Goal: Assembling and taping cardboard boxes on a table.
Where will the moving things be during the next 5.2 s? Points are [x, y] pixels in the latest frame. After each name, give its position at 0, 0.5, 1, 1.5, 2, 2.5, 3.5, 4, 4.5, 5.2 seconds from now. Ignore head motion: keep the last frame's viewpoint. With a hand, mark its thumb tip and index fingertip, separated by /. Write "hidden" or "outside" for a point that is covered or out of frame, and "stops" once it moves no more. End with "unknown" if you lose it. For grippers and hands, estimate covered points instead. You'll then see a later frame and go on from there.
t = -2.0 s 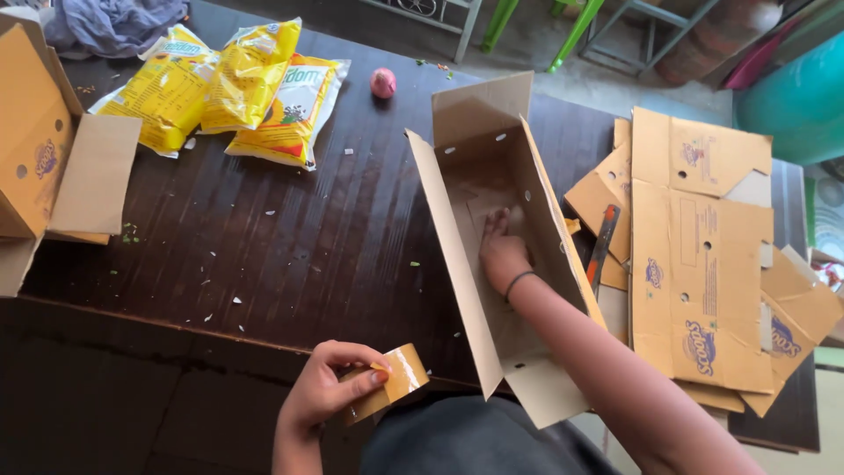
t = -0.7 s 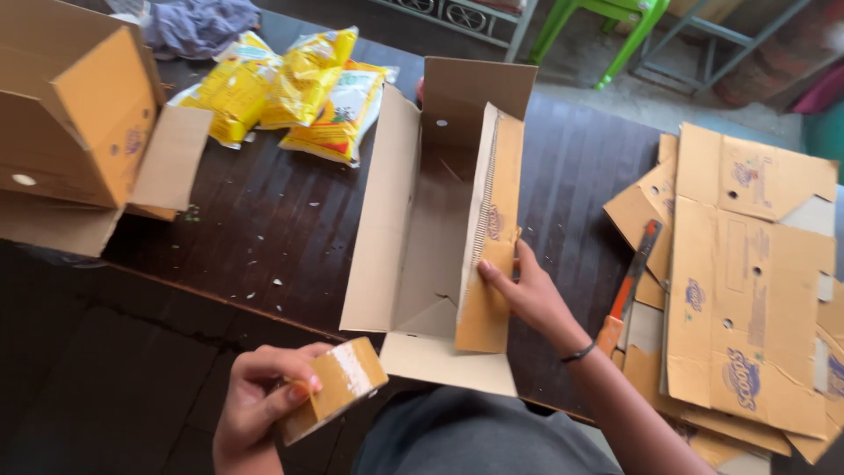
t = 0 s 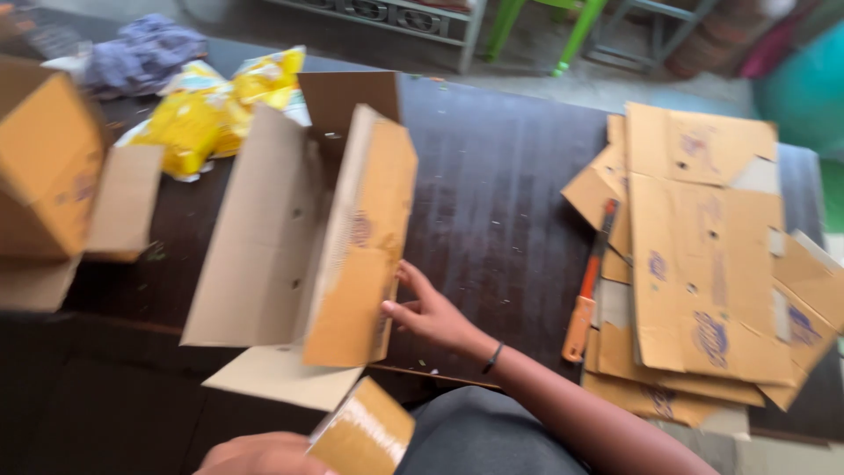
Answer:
open assembled Scoops cardboard box: [316, 244] [475, 220] stops
roll of brown packing tape: [361, 430] [522, 351] [583, 308] [564, 303] [557, 315] [447, 287] [468, 278] stops
folding Scoops cardboard box: [705, 248] [705, 248] [705, 248] [705, 248] [705, 248] [705, 248] [646, 257] [758, 271] [664, 211] [661, 219]
left hand: [312, 473]/[314, 463] [506, 336]/[508, 330] [575, 323]/[563, 298] [567, 329]/[529, 256] [571, 339]/[521, 274] [486, 306]/[461, 254] [630, 265]/[623, 237] [613, 202]/[607, 191] [728, 170]/[702, 169] [703, 193]/[687, 151]
right hand: [391, 304]/[406, 259] [605, 322]/[609, 309] [603, 316]/[605, 295] [571, 316]/[579, 315] [563, 306]/[570, 303] [624, 335]/[663, 303] [735, 299]/[742, 293] outside [725, 197]/[695, 183] [698, 200]/[734, 162]

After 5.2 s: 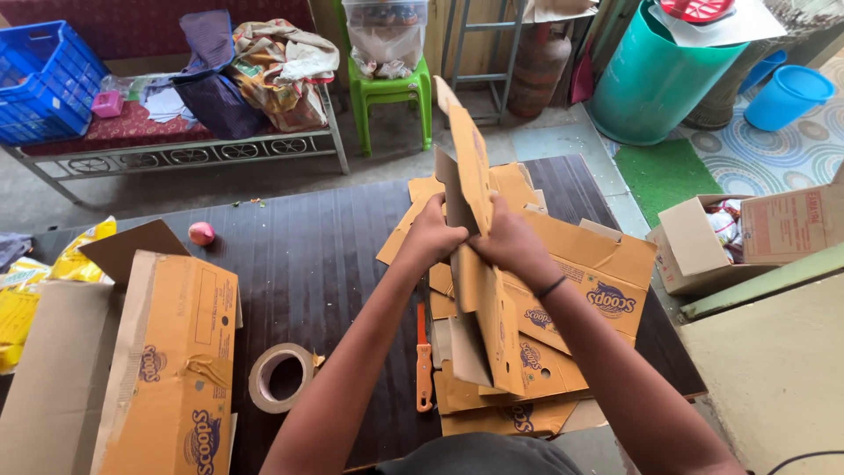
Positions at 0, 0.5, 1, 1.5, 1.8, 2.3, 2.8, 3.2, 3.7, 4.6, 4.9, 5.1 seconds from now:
folding Scoops cardboard box: [480, 251] [456, 224] [472, 255] [480, 256] [486, 261] [481, 269] [475, 259] [486, 259] [489, 286] [497, 281] [494, 269] [492, 265]
left hand: [463, 229]/[451, 197] [379, 198]/[336, 151] [402, 217]/[384, 168] [422, 233]/[414, 174] [427, 235]/[415, 182] [429, 231]/[424, 198] [418, 211]/[411, 178] [441, 203]/[433, 170] [410, 300]/[424, 271] [489, 282]/[457, 216] [495, 273]/[456, 221] [488, 268]/[454, 222]
right hand: [474, 232]/[493, 192] [523, 268]/[521, 253] [540, 316]/[554, 247] [532, 305]/[530, 247] [487, 298]/[489, 278] [474, 201]/[498, 144] [439, 320]/[433, 307] [455, 281]/[441, 308] [444, 284]/[443, 304] [484, 261]/[489, 268] [529, 173]/[573, 149] [516, 155]/[542, 117]

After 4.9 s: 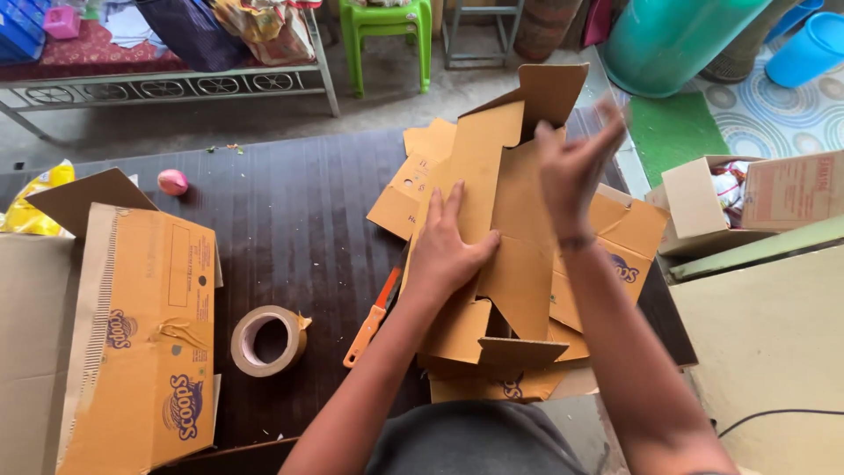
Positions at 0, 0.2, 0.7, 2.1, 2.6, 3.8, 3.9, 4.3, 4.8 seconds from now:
folding Scoops cardboard box: [494, 231] [492, 226] [492, 237] [503, 239] [508, 239] [509, 244] [510, 244] [517, 250] [493, 257]
left hand: [495, 235]/[455, 177] [488, 230]/[453, 177] [475, 234]/[455, 185] [505, 217]/[499, 158] [496, 210]/[492, 151] [516, 228]/[510, 189] [507, 229]/[502, 192] [504, 254]/[457, 208] [473, 252]/[429, 216]
right hand: [541, 124]/[596, 97] [527, 102]/[561, 57] [558, 102]/[573, 97] [548, 361]/[538, 340] [563, 353]/[546, 335] [542, 300]/[538, 300] [538, 301]/[541, 292] [540, 301]/[580, 243] [513, 289]/[538, 237]

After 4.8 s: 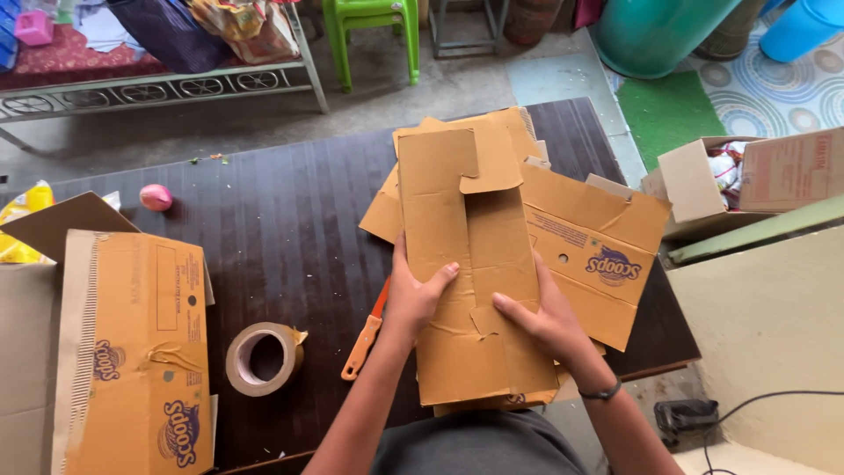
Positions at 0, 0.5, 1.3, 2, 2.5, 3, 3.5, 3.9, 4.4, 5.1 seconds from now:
roll of brown packing tape: [264, 359] [264, 359] [264, 359] [265, 338] [501, 222] [514, 213] [538, 212] [542, 219] [575, 198] [586, 197]
folding Scoops cardboard box: [475, 267] [474, 263] [472, 262] [470, 258] [474, 272] [486, 261] [496, 263] [491, 258] [508, 244] [504, 240]
left hand: [453, 263]/[407, 226] [452, 265]/[402, 229] [449, 282]/[403, 233] [289, 372]/[271, 362] [478, 257]/[466, 245] [478, 249]/[473, 234] [523, 237]/[511, 236] [572, 213]/[526, 227] [548, 232]/[559, 214] [537, 238]/[553, 211]
right hand: [496, 300]/[520, 243] [471, 235]/[479, 190] [470, 232]/[480, 183] [458, 249]/[468, 192] [481, 252]/[491, 188] [554, 231]/[530, 228] [550, 221]/[538, 235] [557, 222]/[546, 231] [547, 229]/[532, 223] [548, 241]/[535, 235]

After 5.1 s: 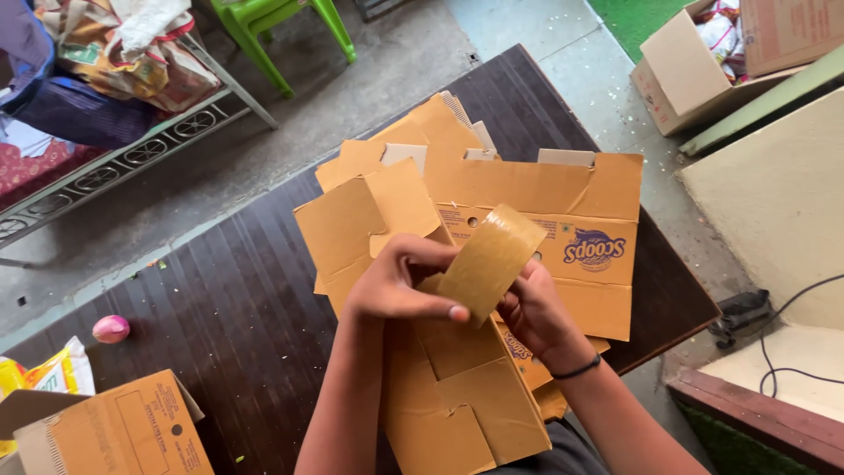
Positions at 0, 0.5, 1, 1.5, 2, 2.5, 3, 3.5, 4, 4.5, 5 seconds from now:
roll of brown packing tape: [491, 264] [453, 316] [451, 310] [439, 306] [408, 312] [315, 340] [318, 361] [296, 392] [329, 375] [357, 366] [290, 372]
folding Scoops cardboard box: [422, 323] [425, 322] [427, 319] [419, 311] [400, 320] [397, 329] [413, 314] [451, 296] [436, 318] [434, 318] [435, 310]
left hand: [455, 315]/[477, 261] [412, 324]/[431, 276] [404, 329]/[415, 286] [396, 323]/[408, 290] [408, 313]/[416, 283] [348, 260]/[280, 250] [373, 322]/[321, 291] [404, 309]/[350, 276] [416, 354]/[350, 305] [383, 339]/[361, 308] [314, 345]/[285, 327]
right hand: [500, 265]/[488, 257] [495, 274]/[499, 272] [479, 289]/[487, 284] [492, 283]/[497, 266] [429, 352]/[469, 281] [412, 332]/[411, 270] [416, 336]/[406, 270] [405, 334]/[382, 280] [402, 359]/[387, 297] [424, 419]/[406, 371] [429, 413]/[407, 359]

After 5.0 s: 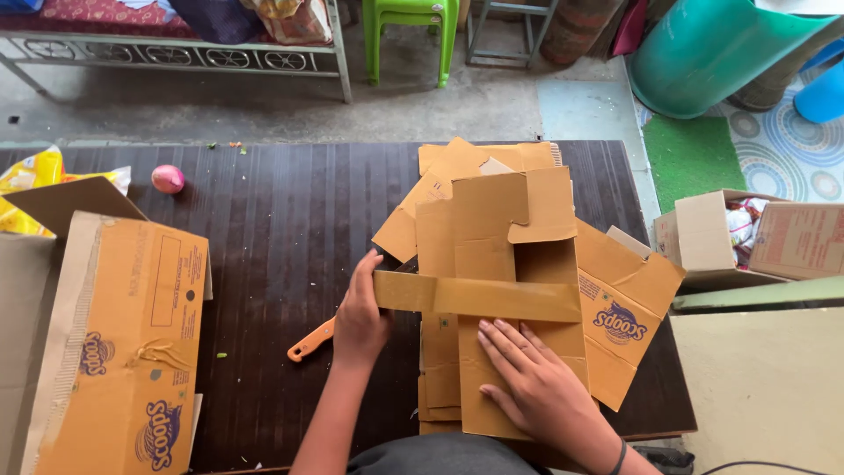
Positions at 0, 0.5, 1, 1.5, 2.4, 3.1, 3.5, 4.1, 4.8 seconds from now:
folding Scoops cardboard box: [521, 303] [523, 305] [512, 301] [502, 291] stops
orange-handled knife: [320, 336] [320, 336] [320, 336] [320, 336] [318, 309] [413, 367] [422, 346] [423, 326] [430, 315]
left hand: [394, 287]/[381, 258] [393, 303]/[412, 272] [402, 310]/[425, 290] [409, 312]/[425, 286] [418, 304]/[416, 287] [427, 290]/[429, 283] [421, 286]/[425, 278] stops
right hand: [482, 388]/[483, 333] [493, 384]/[485, 340] [502, 387]/[481, 365] [416, 380]/[389, 363] [314, 328]/[301, 305] [397, 380]/[397, 364] [408, 364]/[411, 348] [405, 380]/[411, 348] [438, 278]/[442, 269]

